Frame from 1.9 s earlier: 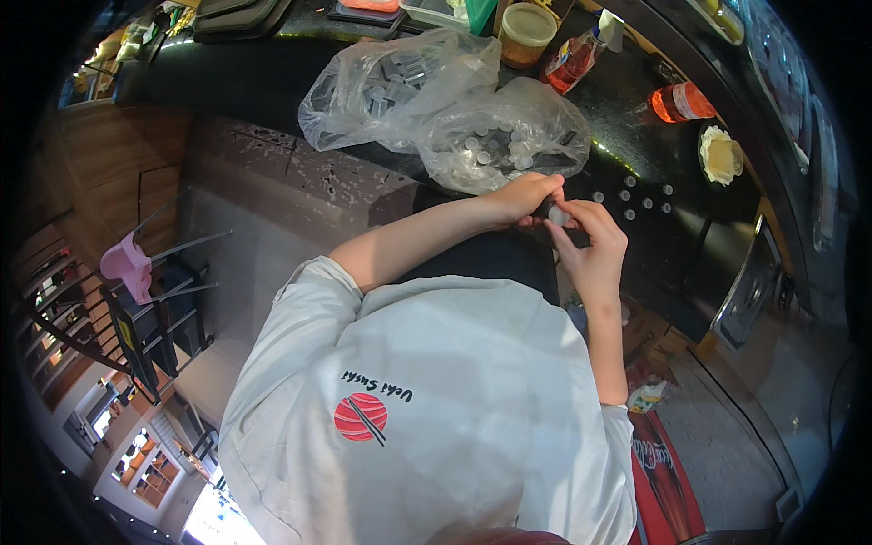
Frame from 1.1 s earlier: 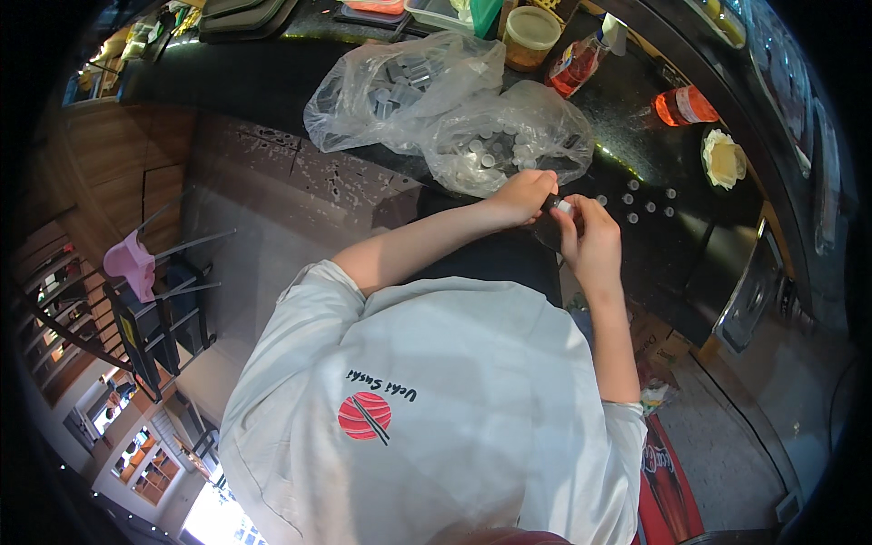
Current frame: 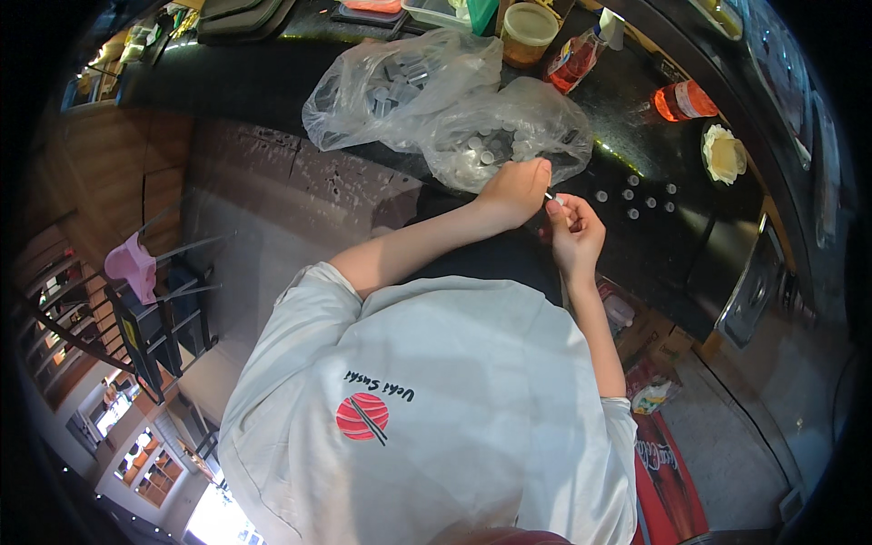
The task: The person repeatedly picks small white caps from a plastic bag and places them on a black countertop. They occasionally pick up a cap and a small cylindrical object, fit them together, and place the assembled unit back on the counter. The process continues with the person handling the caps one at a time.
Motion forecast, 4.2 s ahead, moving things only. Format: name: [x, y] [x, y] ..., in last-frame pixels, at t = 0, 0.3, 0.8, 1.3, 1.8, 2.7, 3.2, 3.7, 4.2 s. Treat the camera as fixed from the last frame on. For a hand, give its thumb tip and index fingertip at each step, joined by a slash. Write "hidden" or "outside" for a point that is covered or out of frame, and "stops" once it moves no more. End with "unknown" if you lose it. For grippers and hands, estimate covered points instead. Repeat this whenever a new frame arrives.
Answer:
small dark sauce bottle: [550, 198] [553, 209] [581, 221] stops
small white cap: hidden hidden hidden hidden [535, 183] [528, 180] [522, 166] hidden hidden
left hand: [546, 171]/[542, 177] [554, 202]/[549, 194] [481, 132]/[480, 131] [517, 169]/[513, 170] [528, 174]/[533, 177] [486, 130]/[489, 119] [496, 133]/[495, 115] [462, 178]/[466, 156] [466, 171]/[470, 162]
right hand: [547, 204]/[550, 200] [559, 206]/[549, 216] [576, 221]/[587, 214] [559, 211]/[569, 196] [532, 195]/[537, 171] [534, 183]/[522, 176] [519, 171]/[519, 160] [495, 167]/[496, 154] [487, 167]/[488, 154]

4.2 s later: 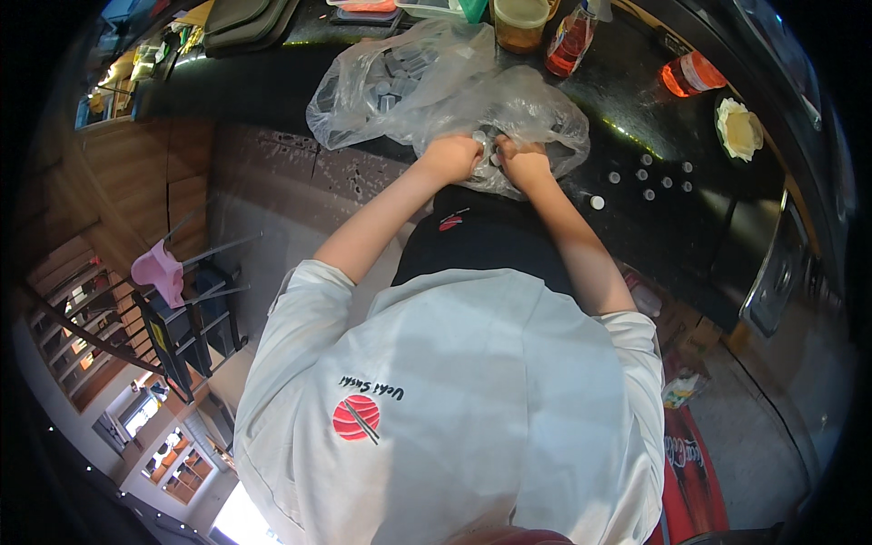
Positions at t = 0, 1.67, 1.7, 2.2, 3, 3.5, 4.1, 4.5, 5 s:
small dark sauce bottle: [613, 177] [614, 180] [615, 179] [614, 178] [569, 192] [556, 183] [548, 176] [562, 176] [611, 182]
left hand: [476, 160]/[480, 152] [520, 173]/[505, 159] [521, 173]/[507, 159] [532, 175]/[533, 173] [569, 160]/[569, 208] [546, 159]/[553, 181] [541, 149]/[539, 158] [552, 157]/[546, 166] [569, 143]/[571, 146]
right hand: [498, 156]/[499, 142] [613, 182]/[616, 173] [613, 182]/[616, 173] [611, 181]/[618, 168] [578, 202]/[580, 179] [543, 195]/[560, 174] [552, 174]/[554, 187] [566, 184]/[569, 178] [608, 179]/[613, 178]

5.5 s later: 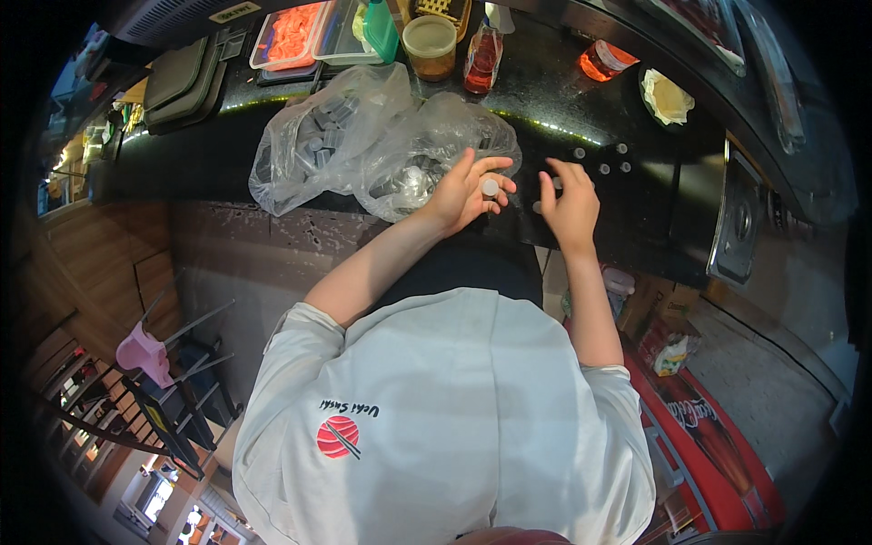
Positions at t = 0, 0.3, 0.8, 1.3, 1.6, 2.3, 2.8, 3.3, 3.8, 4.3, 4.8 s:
small dark sauce bottle: [588, 187] [588, 187] [590, 190] [589, 188] [595, 192] [519, 204] [516, 204] [513, 210] [510, 210] [513, 202] [516, 211]
small white cap: [489, 187] [491, 185] [590, 188] [589, 187] [596, 191] [529, 207] [525, 206] [520, 214] [516, 212] hidden hidden
left hand: [467, 147]/[510, 164] [478, 153]/[510, 164] [502, 194]/[516, 221] [515, 223]/[516, 246] [513, 219]/[516, 239] [519, 175]/[534, 206] [511, 174]/[517, 204] [516, 183]/[514, 213] [515, 191]/[515, 214] [506, 172]/[512, 194] [513, 197]/[505, 194]
right hand: [540, 183]/[546, 167] [499, 207]/[497, 188] [589, 190]/[596, 180] [588, 187]/[594, 177] [591, 190]/[597, 179] [523, 216]/[530, 193] [516, 216]/[523, 193] [523, 226]/[524, 199] [520, 223]/[516, 199] [517, 208]/[523, 204] [522, 206]/[516, 207]

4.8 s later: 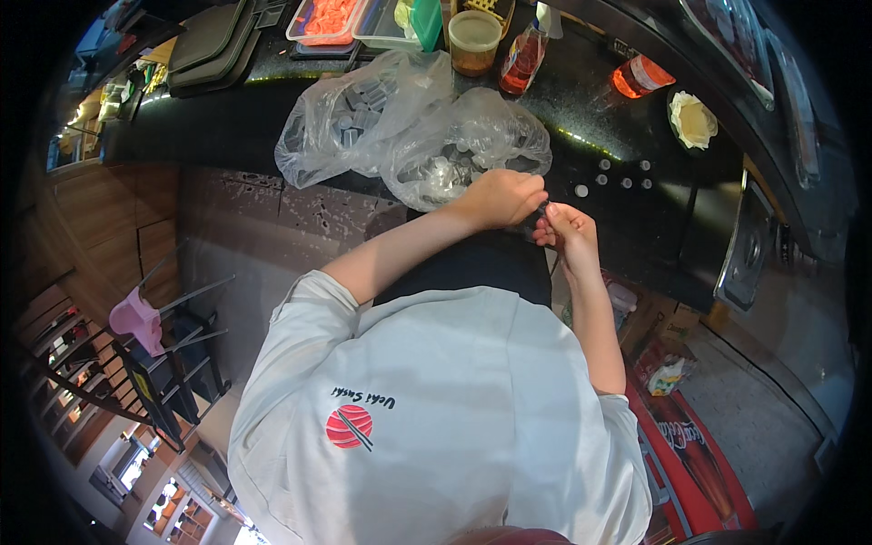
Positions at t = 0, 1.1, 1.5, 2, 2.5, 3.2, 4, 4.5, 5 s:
small dark sauce bottle: [538, 213] [600, 215] stops
small dark sauce bottle: [627, 183] [627, 183] [627, 183] [625, 184] [626, 185] [585, 192] [529, 214] stops
small white cap: hidden [516, 202] [566, 197] [625, 183] [626, 184] [598, 196] hidden hidden hidden
left hand: [540, 198]/[531, 194] [510, 201]/[508, 207] [500, 192]/[499, 195] [475, 129]/[485, 125] [469, 117]/[494, 108] [535, 163]/[535, 184] [534, 190]/[531, 211] [527, 183]/[526, 206] [529, 193]/[528, 215]
right hand: [547, 207]/[540, 209] [523, 218]/[527, 195] [565, 203]/[570, 188] [625, 184]/[630, 174] [621, 184]/[629, 173] [587, 200]/[594, 183] [546, 231]/[539, 210] stops

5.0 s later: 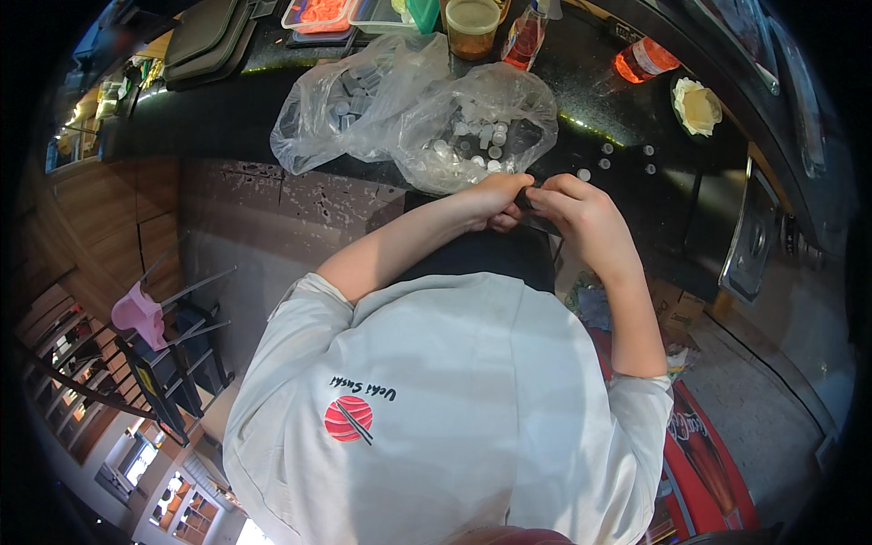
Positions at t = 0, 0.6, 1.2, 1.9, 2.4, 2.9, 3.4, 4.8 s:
small dark sauce bottle: [525, 199] [531, 194] [535, 175] [543, 189] [548, 189] [563, 188] [630, 201] [636, 198]
left hand: [530, 176]/[529, 199] [528, 170]/[525, 191] [526, 143]/[531, 162] [542, 189]/[539, 179] [540, 172]/[537, 183] [549, 170]/[546, 168] [486, 136]/[486, 136] [518, 170]/[516, 177]
right hand: [543, 213]/[538, 196] [532, 204]/[548, 193] [537, 181]/[542, 190] [552, 185]/[541, 194] [548, 196]/[552, 188] [561, 193]/[565, 179] [622, 199]/[629, 188] [557, 192]/[564, 174]

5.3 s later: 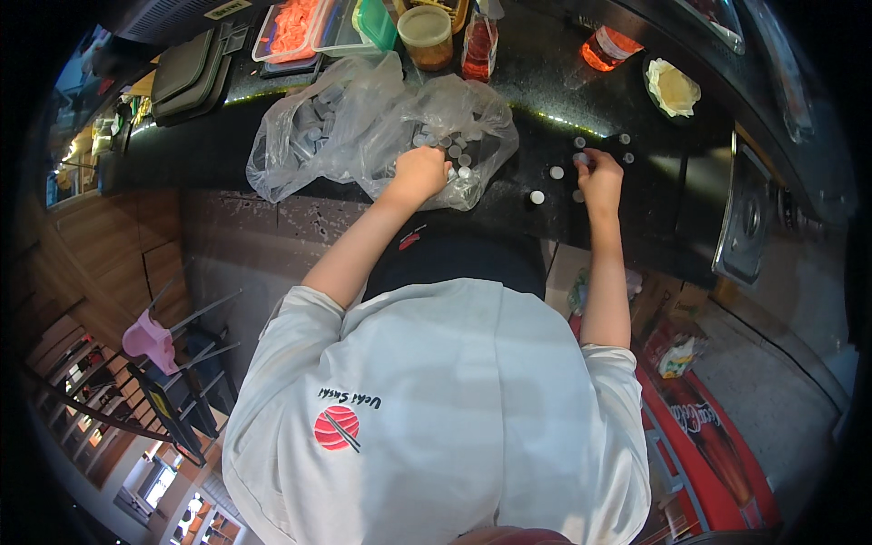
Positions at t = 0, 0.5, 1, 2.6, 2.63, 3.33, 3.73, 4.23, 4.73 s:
small dark sauce bottle: [579, 161] [576, 160] [582, 166] [508, 193] [508, 193] [499, 198] [499, 201] [507, 192] [593, 175]
small white cap: [579, 159] [576, 158] [582, 164] [520, 194] [520, 194] [509, 201] [507, 202] [515, 193] hidden
left hand: [449, 165]/[435, 161] [449, 168]/[438, 165] [458, 157]/[456, 152] [507, 171]/[511, 192] [507, 172]/[512, 192] [505, 169]/[500, 197] [504, 174]/[503, 205] [497, 163]/[500, 184] [451, 148]/[447, 141]
right hand: [579, 161]/[585, 150] [574, 161]/[580, 149] [577, 164]/[585, 153] [523, 201]/[515, 180] [524, 202]/[514, 182] [515, 216]/[508, 188] [506, 217]/[510, 192] [510, 204]/[513, 183] [586, 170]/[598, 165]

